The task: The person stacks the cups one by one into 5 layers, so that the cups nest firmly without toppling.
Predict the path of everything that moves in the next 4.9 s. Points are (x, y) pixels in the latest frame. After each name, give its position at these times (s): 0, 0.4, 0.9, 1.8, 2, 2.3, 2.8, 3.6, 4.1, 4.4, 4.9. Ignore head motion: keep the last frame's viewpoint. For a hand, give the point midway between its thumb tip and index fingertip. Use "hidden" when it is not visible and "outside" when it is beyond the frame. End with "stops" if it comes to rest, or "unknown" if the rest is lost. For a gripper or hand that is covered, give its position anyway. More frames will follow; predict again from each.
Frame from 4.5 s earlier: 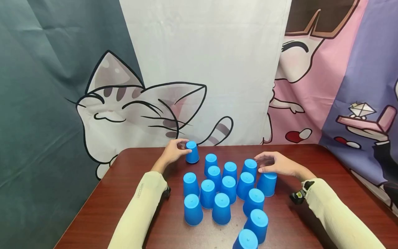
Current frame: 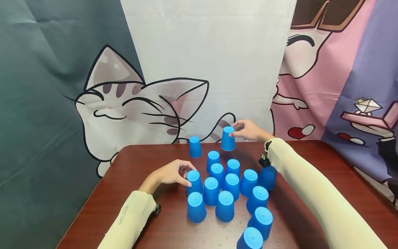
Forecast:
blue plastic cup: (228, 139) (223, 141) (218, 145) (210, 146) stops
blue plastic cup: (194, 181) (194, 181) (194, 182) (194, 182) (194, 182) (194, 182) (194, 181) (196, 180) (198, 175) (200, 173) (201, 171)
left hand: (194, 179) (193, 180) (193, 180) (194, 180) (194, 180) (194, 180) (194, 180) (195, 177) (199, 171) (200, 169) (201, 166)
right hand: (230, 132) (224, 136) (219, 140) (218, 147) (217, 147) (217, 146) (225, 145) (232, 157) (233, 164) (233, 168) (236, 159)

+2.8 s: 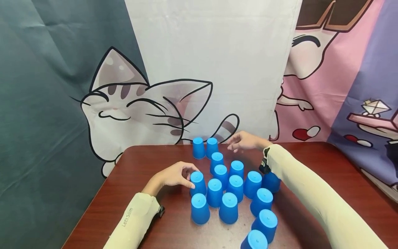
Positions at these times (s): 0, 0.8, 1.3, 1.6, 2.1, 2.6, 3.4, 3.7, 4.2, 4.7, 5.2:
blue plastic cup: (198, 183) (199, 181) (202, 176) (204, 175) (205, 172) (205, 171) (205, 166) stops
blue plastic cup: (236, 169) (236, 169) (236, 169) (237, 169) (239, 164) (240, 153) (230, 145) (229, 148) (226, 147) (226, 147) (227, 150)
left hand: (197, 181) (198, 178) (202, 172) (204, 170) (205, 168) (205, 167) (204, 162) stops
right hand: (229, 147) (236, 158) (237, 165) (237, 169) (239, 160) (240, 146) (231, 140) (229, 142) (228, 142) (230, 140) (221, 138)

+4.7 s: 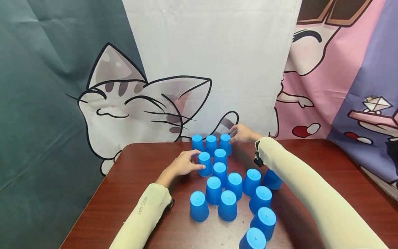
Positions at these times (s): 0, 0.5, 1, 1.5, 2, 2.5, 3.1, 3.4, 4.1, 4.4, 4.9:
blue plastic cup: (220, 158) (220, 158) (220, 158) (220, 158) (220, 158) (220, 158) (220, 158) (220, 158) (222, 160) (225, 158) (232, 156)
right hand: (230, 138) (220, 135) (216, 143) (218, 145) (220, 138) (218, 137) (221, 140) (222, 145) (220, 156) (223, 154) (231, 148)

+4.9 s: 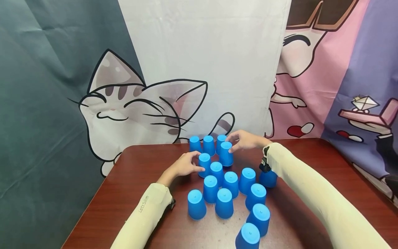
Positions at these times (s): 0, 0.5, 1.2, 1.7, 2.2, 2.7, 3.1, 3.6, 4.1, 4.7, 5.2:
blue plastic cup: (205, 165) (205, 165) (205, 165) (204, 165) (204, 165) (204, 160) (207, 157) (214, 153) (228, 154) (232, 159) (232, 162)
blue plastic cup: (226, 154) (235, 148) (237, 144) stops
left hand: (203, 163) (204, 163) (203, 164) (204, 164) (203, 163) (203, 157) (205, 153) (212, 149) (225, 150) (229, 156) (230, 158)
right hand: (227, 148) (236, 141) (238, 138) (238, 139) (242, 139) (243, 136) (240, 137) (244, 141) (252, 144) (253, 148) (252, 150)

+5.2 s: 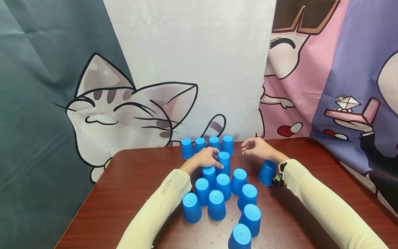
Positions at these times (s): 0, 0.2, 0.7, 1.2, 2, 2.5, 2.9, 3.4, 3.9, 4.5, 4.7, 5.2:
blue plastic cup: (224, 163) (224, 164) (224, 164) (224, 164) (224, 164) (223, 164) (224, 163) (233, 157) (243, 150) (244, 147) stops
left hand: (222, 160) (223, 161) (221, 152) (210, 160) (207, 171) (210, 172) stops
right hand: (243, 151) (242, 151) (236, 152) (232, 153) (227, 158) (224, 160) (226, 160) (235, 152) (245, 145) stops

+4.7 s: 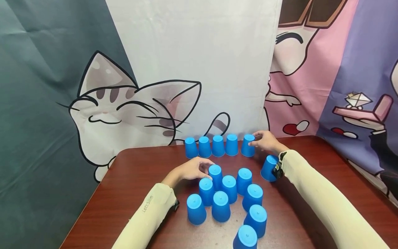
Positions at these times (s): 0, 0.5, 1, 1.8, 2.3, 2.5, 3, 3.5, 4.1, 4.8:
blue plastic cup: (215, 176) (215, 176) (215, 176) (205, 162) (195, 141) (194, 137) (193, 133) stops
left hand: (214, 174) (214, 174) (213, 174) (203, 157) (191, 136) (190, 132) (189, 128) (190, 129) (190, 130) (184, 137)
right hand: (251, 140) (250, 140) (256, 143) (270, 156) (273, 164) stops

